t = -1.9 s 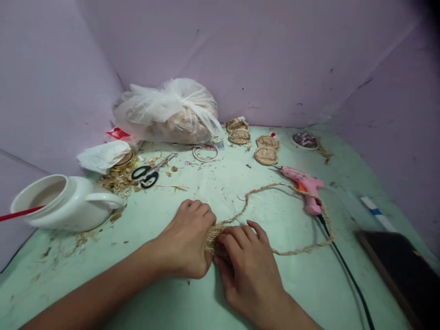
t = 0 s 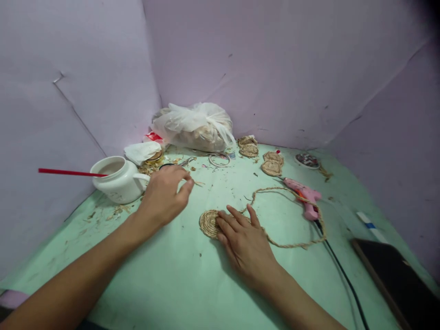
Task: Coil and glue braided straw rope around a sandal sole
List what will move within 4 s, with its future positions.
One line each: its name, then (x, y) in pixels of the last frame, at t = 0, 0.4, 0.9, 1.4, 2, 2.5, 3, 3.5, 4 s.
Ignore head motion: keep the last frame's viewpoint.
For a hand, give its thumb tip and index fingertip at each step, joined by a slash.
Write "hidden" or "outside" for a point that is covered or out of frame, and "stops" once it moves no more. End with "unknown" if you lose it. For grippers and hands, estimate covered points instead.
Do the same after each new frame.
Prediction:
woven straw sandal sole: (214, 225) (214, 225) (221, 225) (234, 223) (234, 223) (233, 224) (234, 223) (233, 222) (230, 222)
left hand: (193, 185)/(194, 186) (199, 221)/(213, 220) (213, 225)/(216, 224) (211, 225)/(213, 226) (209, 213)/(214, 200) (212, 215)/(217, 210) (214, 215)/(217, 218) (209, 211)/(213, 208) (203, 213)/(206, 203)
right hand: (221, 231)/(214, 221) (224, 231)/(215, 221) (234, 226)/(218, 221) (262, 210)/(259, 203) (260, 200)/(263, 191) (255, 210)/(256, 200) unknown

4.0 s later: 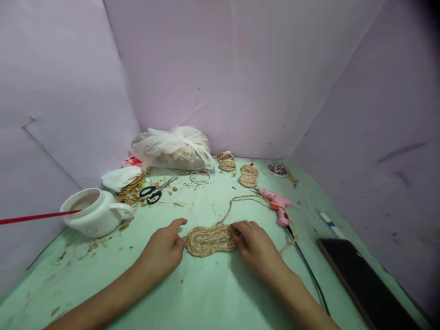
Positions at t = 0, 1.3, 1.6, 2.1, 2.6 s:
left hand: (183, 236)/(187, 224) (207, 244)/(210, 236) (206, 246)/(211, 236) (207, 247)/(210, 236) (204, 237)/(204, 237)
right hand: (238, 235)/(230, 235) (235, 252)/(224, 234) (235, 251)/(224, 232) (234, 249)/(224, 232) (216, 235)/(210, 237)

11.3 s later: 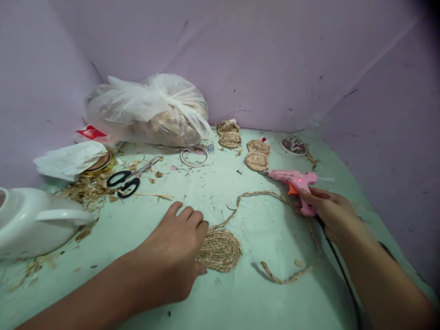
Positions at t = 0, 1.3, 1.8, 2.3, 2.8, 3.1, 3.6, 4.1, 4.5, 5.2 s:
woven straw sandal sole: (214, 249) (207, 247) stops
left hand: (205, 266)/(207, 240) (199, 261)/(206, 251) (201, 260)/(205, 252) (201, 260)/(204, 254) (199, 261)/(207, 247) (200, 261)/(209, 245) (200, 262)/(209, 248) (201, 261)/(205, 254) (201, 261)/(205, 255) (200, 262)/(202, 258)
right hand: (298, 190)/(301, 193) (216, 262)/(205, 254) (215, 261)/(203, 255) (215, 262)/(204, 255) (215, 263)/(206, 258) (216, 263)/(205, 258) (213, 264)/(201, 257) (214, 263)/(200, 256) (213, 265)/(201, 257) (214, 264)/(201, 260)

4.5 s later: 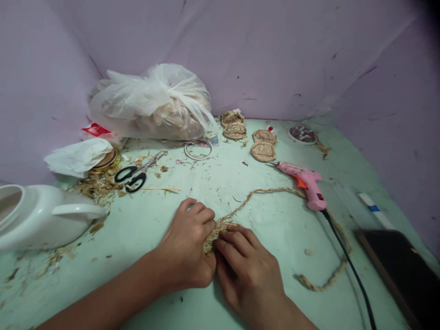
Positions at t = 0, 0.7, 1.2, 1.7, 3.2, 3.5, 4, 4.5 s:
braided straw rope: (289, 191) (289, 191) (289, 191) (289, 191) (288, 191) (291, 192) (297, 213) (302, 223)
left hand: (209, 250)/(213, 245) (209, 251)/(211, 247) (210, 252)/(213, 234) (187, 215)/(190, 198) (195, 240)/(225, 224) (192, 234)/(222, 221) (197, 233)/(219, 220) (198, 234)/(214, 217)
right hand: (222, 254)/(210, 247) (223, 253)/(210, 249) (227, 259)/(215, 249) (227, 261)/(220, 248) (265, 239)/(239, 213) (260, 235)/(239, 223) (256, 237)/(239, 238) (251, 241)/(240, 242)

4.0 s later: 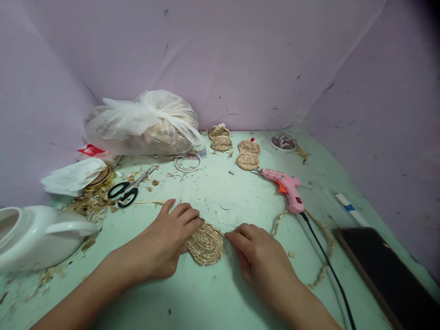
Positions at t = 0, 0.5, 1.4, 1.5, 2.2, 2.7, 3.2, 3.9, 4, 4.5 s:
woven straw sandal sole: (203, 242) (203, 238) (219, 225) (215, 237) (204, 238) (203, 238) (200, 229) (198, 229) (198, 229) (209, 213)
braided straw rope: (279, 217) (285, 227) (296, 225) (296, 225) (296, 225) (293, 225) (291, 233) (290, 237) stops
left hand: (185, 244)/(206, 229) (186, 245)/(202, 227) (210, 233)/(205, 206) (209, 226)/(201, 200) (203, 208)/(198, 215) (202, 211)/(198, 215) (195, 203)/(192, 206) (194, 200)/(188, 205) (194, 199)/(189, 206) (197, 202)/(202, 197)
right hand: (241, 244)/(226, 246) (236, 248)/(227, 250) (229, 230)/(229, 205) (228, 225)/(228, 201) (215, 218)/(211, 198) (225, 217)/(213, 209) (223, 225)/(206, 210) (222, 232)/(205, 222) (216, 232)/(204, 226) (223, 222)/(213, 211)

